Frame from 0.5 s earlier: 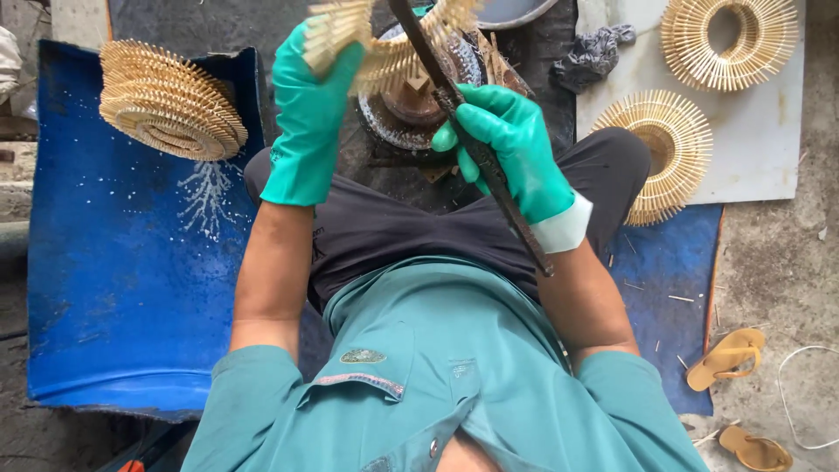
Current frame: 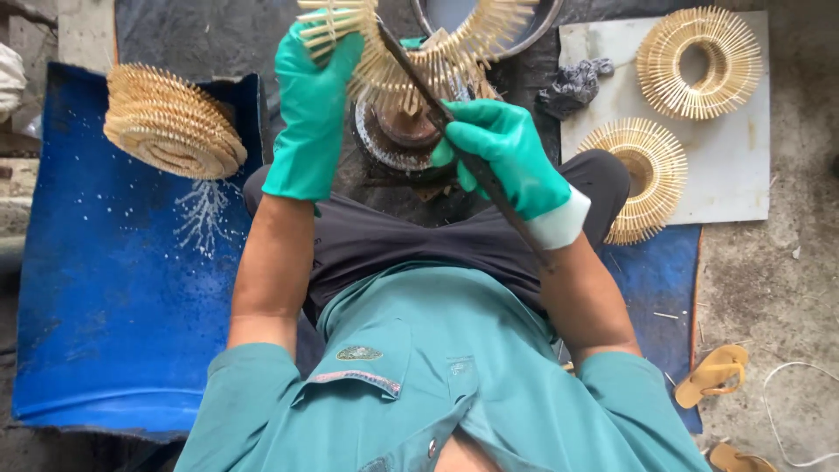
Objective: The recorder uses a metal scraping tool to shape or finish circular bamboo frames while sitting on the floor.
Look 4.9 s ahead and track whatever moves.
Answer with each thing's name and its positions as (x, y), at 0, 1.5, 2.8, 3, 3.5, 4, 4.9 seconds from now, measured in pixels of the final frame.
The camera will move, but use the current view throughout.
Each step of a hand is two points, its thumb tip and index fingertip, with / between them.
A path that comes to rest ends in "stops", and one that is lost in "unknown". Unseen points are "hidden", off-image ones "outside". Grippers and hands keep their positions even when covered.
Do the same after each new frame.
spoked circular bamboo frame: (417, 33) (426, 38) (416, 29) (402, 24) (398, 23) (408, 14) (409, 26)
long dark metal scraping tool: (461, 142) (481, 136) (469, 143) (478, 128) (485, 149) (470, 137) (473, 147)
right hand: (460, 122)/(444, 108) (473, 105)/(456, 90) (457, 109)/(441, 97) (471, 95)/(454, 79) (458, 108)/(443, 90) (457, 108)/(443, 95) (457, 123)/(445, 104)

